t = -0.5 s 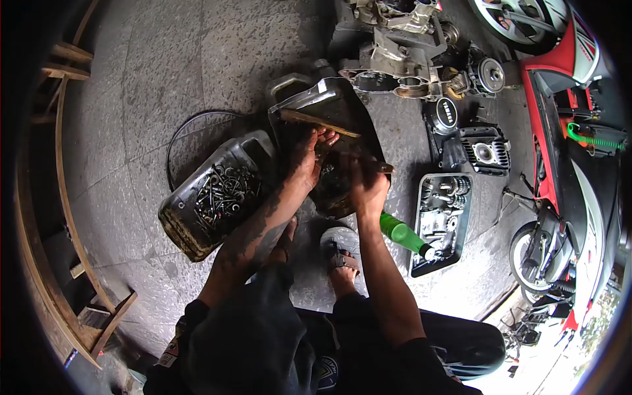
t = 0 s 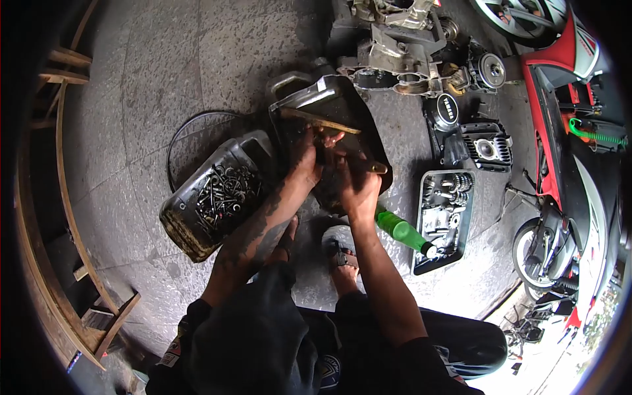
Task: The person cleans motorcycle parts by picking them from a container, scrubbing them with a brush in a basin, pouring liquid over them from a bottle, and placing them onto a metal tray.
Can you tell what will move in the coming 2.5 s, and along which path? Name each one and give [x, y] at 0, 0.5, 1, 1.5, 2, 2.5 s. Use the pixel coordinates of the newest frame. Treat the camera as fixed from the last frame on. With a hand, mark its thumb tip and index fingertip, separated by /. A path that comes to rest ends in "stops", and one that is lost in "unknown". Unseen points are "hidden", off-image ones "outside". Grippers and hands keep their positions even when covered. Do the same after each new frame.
paintbrush with dark brown handle: [359, 162] [367, 162] [379, 166] [367, 163] [373, 168] [376, 168]
small metal motorcycle part: [322, 146] [320, 151] [325, 151] [335, 153] [334, 145] hidden
left hand: [310, 125]/[326, 128] [308, 128]/[321, 132] [328, 136]/[325, 130] [336, 143]/[330, 144] [329, 125]/[348, 140] [336, 129]/[339, 144]
right hand: [345, 160]/[348, 154] [351, 158]/[350, 152] [374, 166]/[374, 159] [358, 165]/[360, 162] [367, 169]/[368, 163] [370, 170]/[370, 163]

